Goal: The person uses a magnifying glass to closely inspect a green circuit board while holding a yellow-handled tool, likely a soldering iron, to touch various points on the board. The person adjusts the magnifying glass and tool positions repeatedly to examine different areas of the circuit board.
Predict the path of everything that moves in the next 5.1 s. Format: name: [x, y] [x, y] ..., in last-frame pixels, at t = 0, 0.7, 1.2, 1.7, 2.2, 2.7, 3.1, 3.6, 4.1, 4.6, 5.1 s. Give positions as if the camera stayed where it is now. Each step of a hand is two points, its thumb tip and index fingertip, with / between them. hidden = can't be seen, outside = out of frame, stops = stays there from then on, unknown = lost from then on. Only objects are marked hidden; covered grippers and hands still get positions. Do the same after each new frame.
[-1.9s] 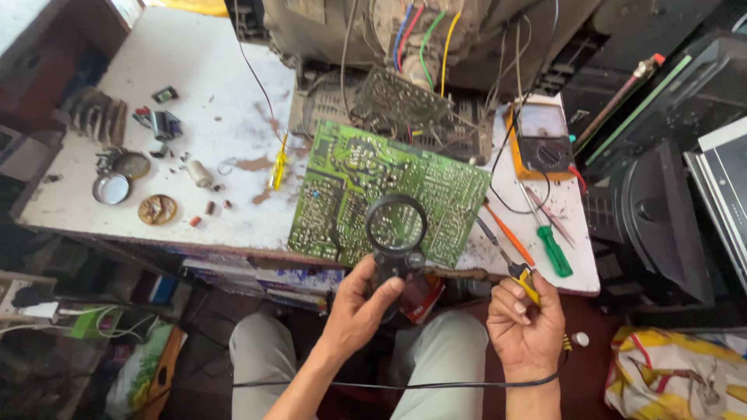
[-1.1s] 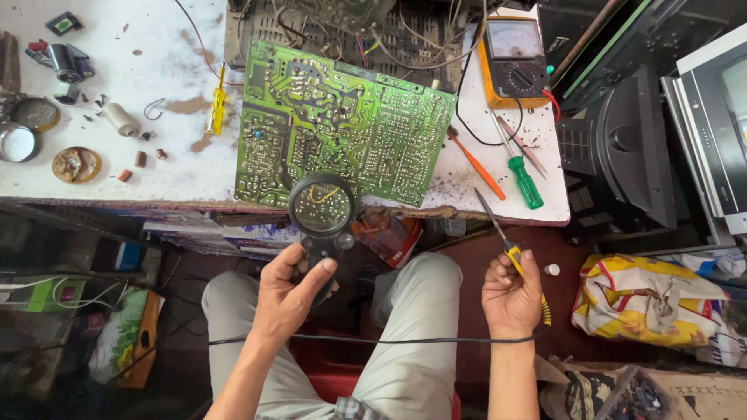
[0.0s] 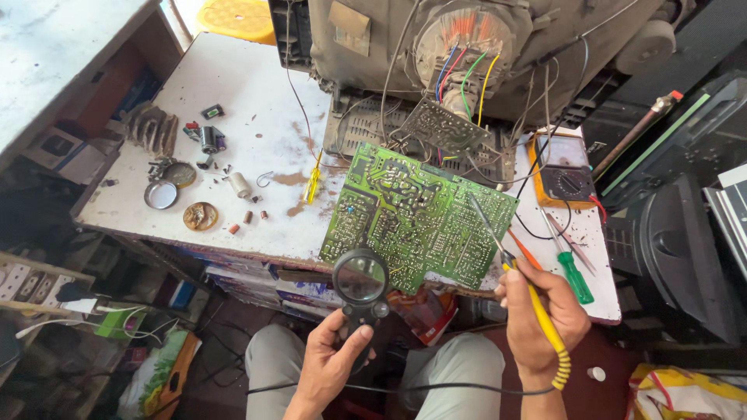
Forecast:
black magnifying glass: [362, 296] [402, 283] [404, 279] [403, 280] [400, 292] [354, 386] [309, 406] [291, 391] [372, 317] [415, 295] [413, 293]
yellow-handled soldering iron: [512, 268] [506, 261] [516, 261] [526, 272] [563, 341] [472, 331] [283, 266] [233, 252] [523, 272] [506, 258] [507, 258]
left hand: [368, 331]/[370, 316] [403, 318]/[408, 298] [404, 313]/[409, 293] [404, 314]/[409, 294] [405, 325]/[411, 310] [349, 419]/outside outside [300, 411]/[296, 395] [369, 356]/[370, 335] [413, 327]/[411, 306] [411, 326]/[412, 301]
right hand: [514, 275]/[519, 264] [504, 265]/[513, 255] [531, 265]/[527, 260] [545, 271]/[532, 277] [580, 347]/[567, 346] [491, 328]/[478, 323] [267, 262]/[270, 257] [223, 254]/[225, 255] [536, 280]/[533, 271] [505, 266]/[509, 252] [507, 266]/[508, 253]

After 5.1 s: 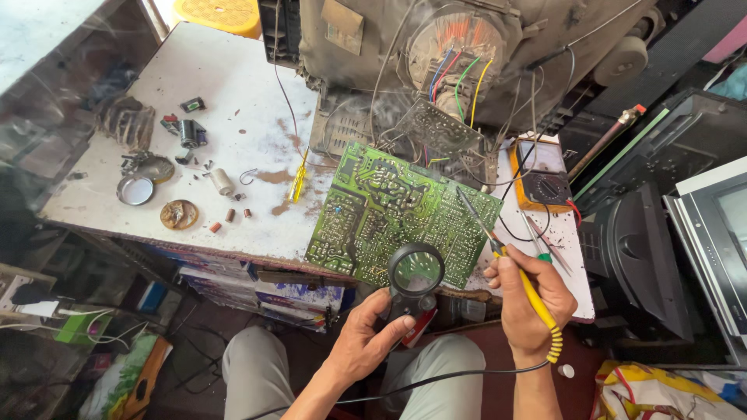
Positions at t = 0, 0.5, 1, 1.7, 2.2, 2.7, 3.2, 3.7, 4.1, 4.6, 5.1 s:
yellow-handled soldering iron: [507, 254] [514, 249] [540, 318] [540, 314] [516, 269] [499, 253] [499, 251] [492, 249] [501, 248] stops
right hand: [507, 262]/[508, 249] [530, 251]/[522, 257] [557, 318]/[545, 323] [559, 318]/[548, 319] [514, 275]/[517, 262] [496, 260]/[502, 247] [505, 257]/[503, 246] [491, 257]/[499, 245] [509, 252]/[506, 242] [511, 252]/[509, 244] [516, 251]/[512, 245]

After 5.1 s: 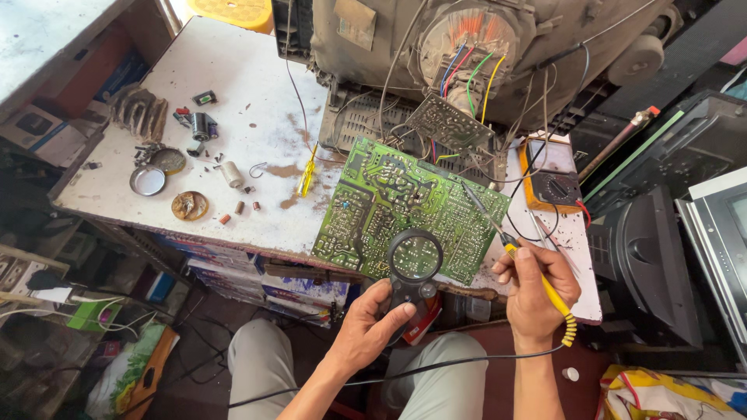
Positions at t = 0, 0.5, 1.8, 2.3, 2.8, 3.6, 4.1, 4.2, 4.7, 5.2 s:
yellow-handled soldering iron: [512, 249] [517, 246] [532, 295] [507, 253] [513, 259] [537, 294] [524, 285] [523, 281] [516, 269] [512, 268]
right hand: [525, 253]/[520, 247] [534, 247]/[527, 252] [542, 301]/[542, 292] [505, 261]/[511, 248] [515, 266]/[518, 254] [544, 299]/[546, 290] [521, 294]/[529, 280] [519, 289]/[528, 275] [513, 278]/[521, 264] [511, 276]/[520, 264]

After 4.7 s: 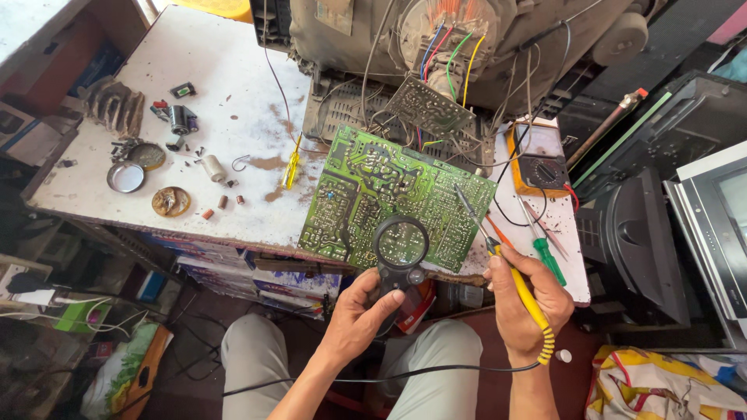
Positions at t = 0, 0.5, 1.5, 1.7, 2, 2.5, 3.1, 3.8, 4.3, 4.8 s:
black magnifying glass: [399, 264] [399, 264] [400, 263] [401, 263] [402, 264] [401, 272] [338, 283] [391, 259] [400, 256] [398, 254]
yellow-handled soldering iron: [501, 252] [497, 251] [505, 250] [510, 248] [519, 253] [559, 323] [568, 334] [506, 301] [488, 275] [468, 265]
left hand: [400, 295]/[403, 282] [399, 295]/[403, 282] [400, 295]/[400, 286] [401, 295]/[401, 288] [401, 295]/[403, 284] [403, 305]/[404, 291] [335, 314]/[339, 308] [384, 294]/[382, 277] [393, 292]/[389, 286] [391, 293]/[392, 276]
right hand: [498, 261]/[506, 247] [495, 260]/[505, 247] [517, 254]/[512, 245] [526, 251]/[521, 247] [534, 252]/[525, 256] [579, 323]/[563, 328] [586, 338]/[580, 352] [523, 301]/[516, 314] [505, 271]/[499, 283] [484, 260]/[478, 265]

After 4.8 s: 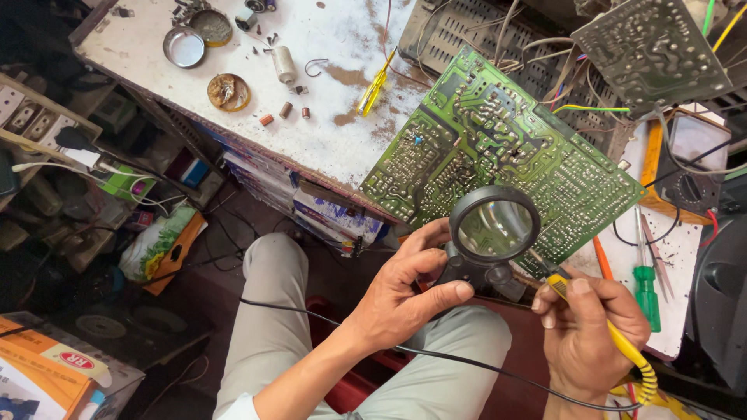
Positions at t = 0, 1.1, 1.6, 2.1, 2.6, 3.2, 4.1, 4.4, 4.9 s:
black magnifying glass: [488, 251] [484, 249] [485, 249] [486, 250] [488, 254] [490, 257] [490, 257] [489, 255] [468, 249]
yellow-handled soldering iron: [559, 283] [550, 277] [549, 277] [563, 288] [591, 324] [552, 280] [551, 278] [598, 313] [627, 344]
right hand: [584, 286]/[573, 288] [557, 286]/[557, 279] [557, 287]/[556, 278] [582, 294]/[576, 293] [610, 333]/[603, 325] [559, 291]/[561, 277] [559, 289]/[560, 274] [621, 321]/[617, 316] [640, 352]/[640, 346]

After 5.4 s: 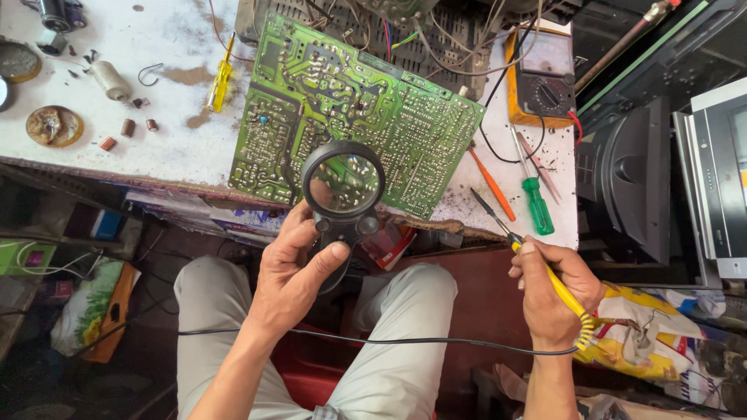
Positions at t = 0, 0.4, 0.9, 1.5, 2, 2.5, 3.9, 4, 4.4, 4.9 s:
yellow-handled soldering iron: [519, 246] [526, 243] [475, 241] [424, 219] [421, 215] [413, 220] [406, 224] stops
left hand: [346, 251]/[349, 223] [348, 253]/[347, 230] [337, 259]/[338, 233] [333, 256]/[335, 232] [331, 257]/[334, 231] [331, 257]/[334, 232] [331, 257]/[334, 231] [331, 257]/[333, 233] [331, 256]/[332, 228] [332, 256]/[334, 226]
right hand: [529, 245]/[528, 243] [543, 245]/[540, 249] [496, 238]/[492, 257] [441, 214]/[438, 222] [437, 212]/[431, 214] [426, 219]/[424, 220] [415, 228]/[416, 223] [421, 225]/[421, 222] [422, 224]/[423, 222] [418, 222]/[419, 217]

